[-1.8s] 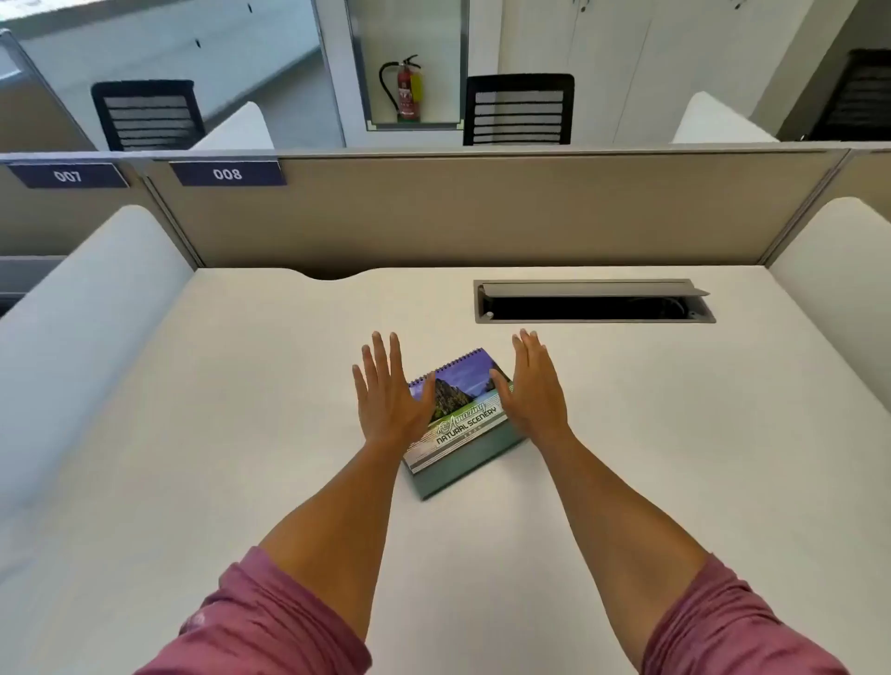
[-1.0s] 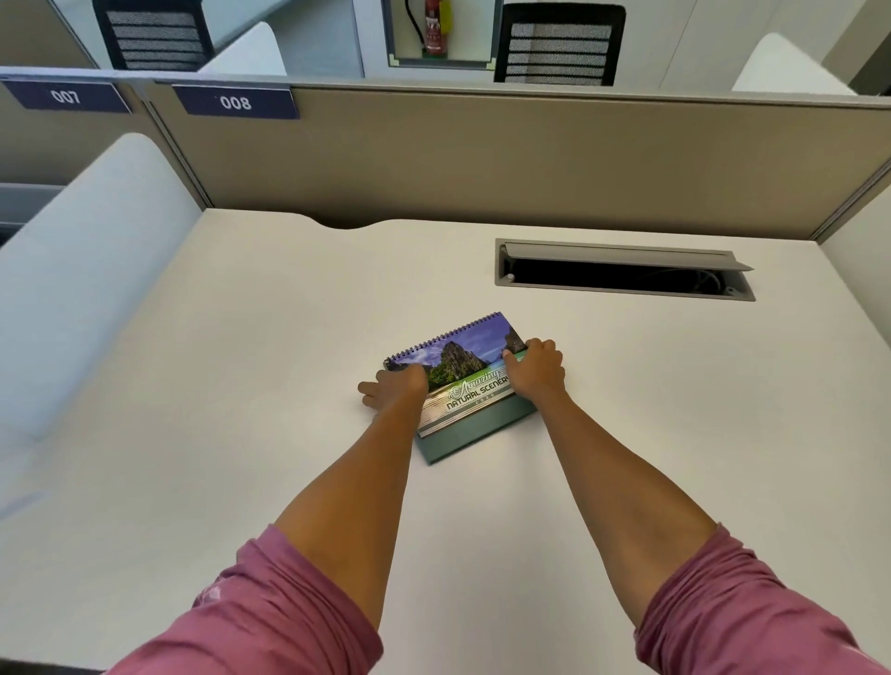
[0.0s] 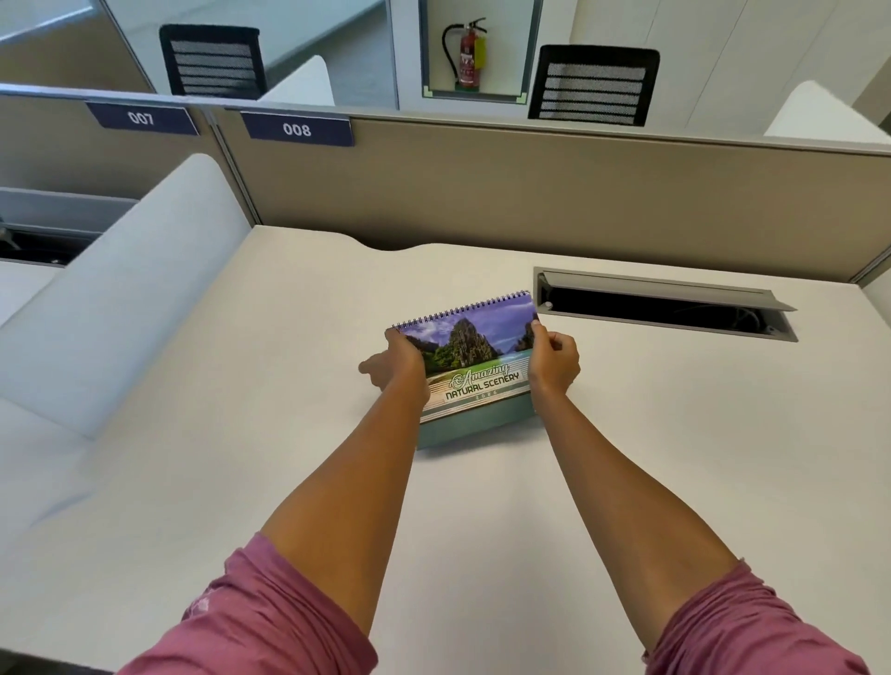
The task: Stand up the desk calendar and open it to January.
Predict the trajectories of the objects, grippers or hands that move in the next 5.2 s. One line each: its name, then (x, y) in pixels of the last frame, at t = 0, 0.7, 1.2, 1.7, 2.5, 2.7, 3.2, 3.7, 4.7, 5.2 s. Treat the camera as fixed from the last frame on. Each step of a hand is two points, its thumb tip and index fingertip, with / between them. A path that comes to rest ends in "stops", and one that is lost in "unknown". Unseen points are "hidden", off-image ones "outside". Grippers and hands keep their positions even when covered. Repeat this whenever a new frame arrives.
spiral-bound scenic desk calendar: (469, 367) (419, 304) (403, 277) (401, 275) (400, 270) (400, 268) (400, 263) (400, 269) stops
left hand: (389, 335)/(388, 357) (343, 253)/(345, 287) (333, 232)/(334, 264) (331, 232)/(332, 265) (332, 226)/(335, 252) (330, 223)/(333, 250) (330, 218)/(334, 244) (329, 225)/(336, 248) (329, 229)/(331, 253) (330, 229)/(331, 257)
right hand: (537, 326)/(537, 340) (484, 265)/(485, 292) (457, 241)/(463, 266) (455, 249)/(462, 264) (452, 296)/(464, 277) (451, 291)/(463, 272) (449, 282)/(461, 263) (452, 297)/(464, 271) (446, 304)/(465, 296) (453, 291)/(466, 296)

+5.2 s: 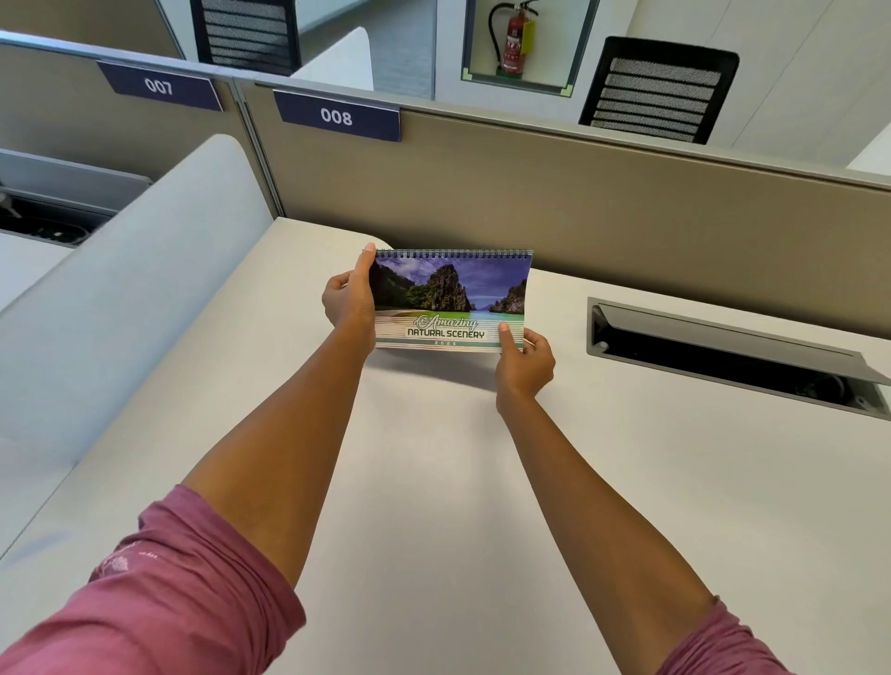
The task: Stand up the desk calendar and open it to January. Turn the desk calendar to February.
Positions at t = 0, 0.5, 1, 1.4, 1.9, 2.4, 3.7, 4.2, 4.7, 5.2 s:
left hand: (370, 248)/(368, 277) (316, 285)/(337, 303) (368, 333)/(338, 329) (424, 391)/(367, 343) (428, 405)/(367, 342) stops
right hand: (504, 329)/(518, 334) (532, 318)/(505, 321) (586, 271)/(512, 264) (593, 217)/(517, 209) (553, 301)/(549, 295) (499, 343)/(513, 324) (513, 341)/(522, 342) (511, 335)/(508, 339) (556, 260)/(516, 266) (552, 200)/(534, 196)

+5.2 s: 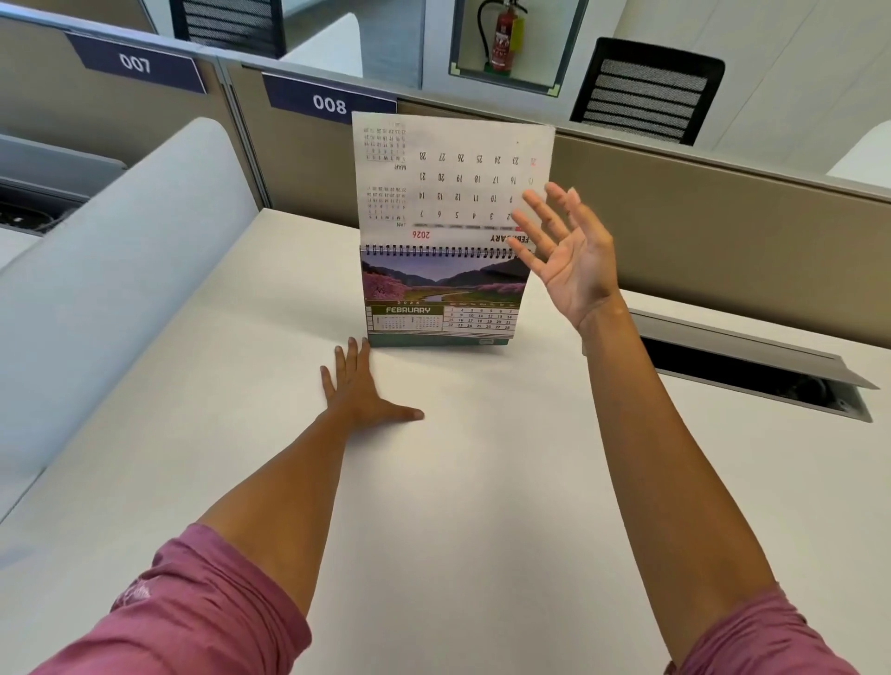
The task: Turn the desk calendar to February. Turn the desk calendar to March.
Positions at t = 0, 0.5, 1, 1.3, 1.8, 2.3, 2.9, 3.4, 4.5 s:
right hand: (563, 200)/(542, 195) (524, 308)/(533, 297) (497, 328)/(508, 317) (502, 331)/(511, 322) (513, 328)/(519, 329) (505, 328)/(507, 325) (587, 263)/(516, 268) (582, 222)/(519, 226) (486, 342)/(511, 320)

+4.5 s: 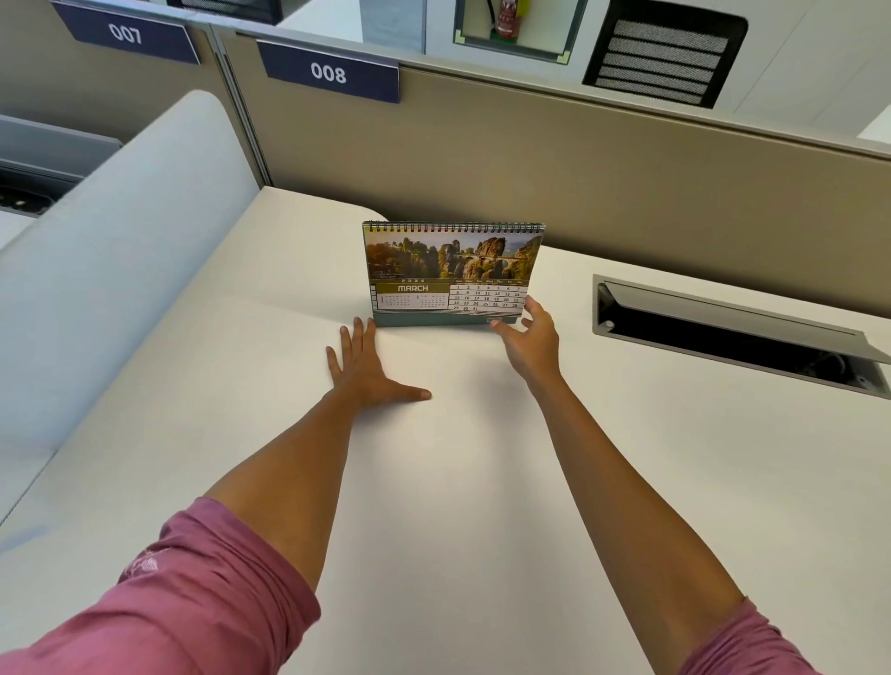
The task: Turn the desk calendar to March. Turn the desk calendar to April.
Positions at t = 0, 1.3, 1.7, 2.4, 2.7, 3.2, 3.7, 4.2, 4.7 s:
right hand: (494, 320)/(520, 298) (523, 321)/(525, 320) (560, 300)/(516, 309) (613, 209)/(525, 211) (609, 201)/(532, 202) (561, 244)/(541, 239) (504, 320)/(521, 297) (509, 313)/(527, 309) (510, 315)/(516, 308)

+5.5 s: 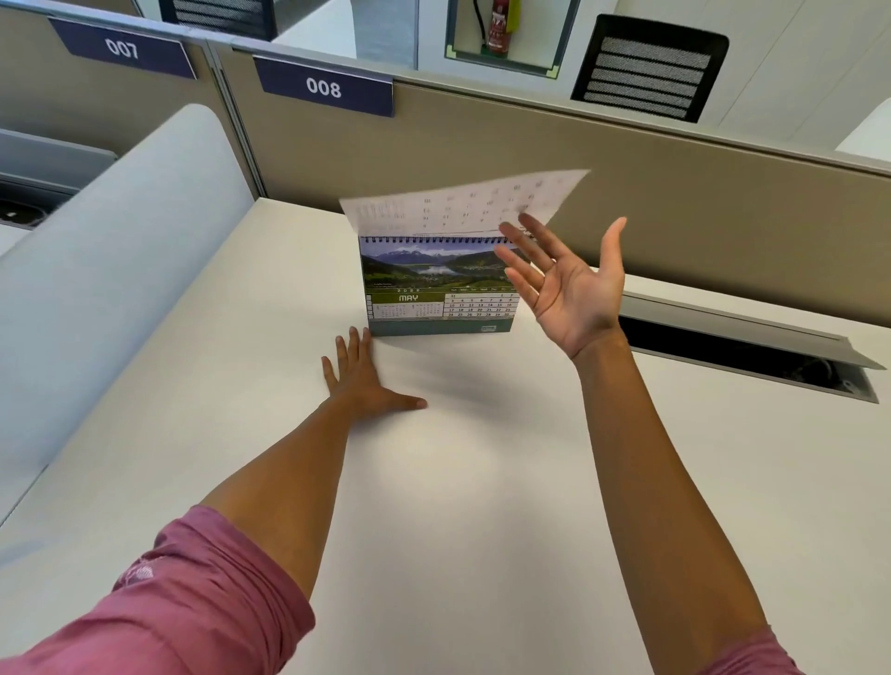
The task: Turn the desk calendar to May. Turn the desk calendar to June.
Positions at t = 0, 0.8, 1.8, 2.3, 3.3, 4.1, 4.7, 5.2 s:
right hand: (617, 222)/(521, 224) (590, 223)/(526, 222) (496, 330)/(519, 309) (511, 327)/(516, 331) (576, 305)/(517, 308) (595, 218)/(528, 212) (540, 292)/(528, 282) (539, 334)/(535, 325)

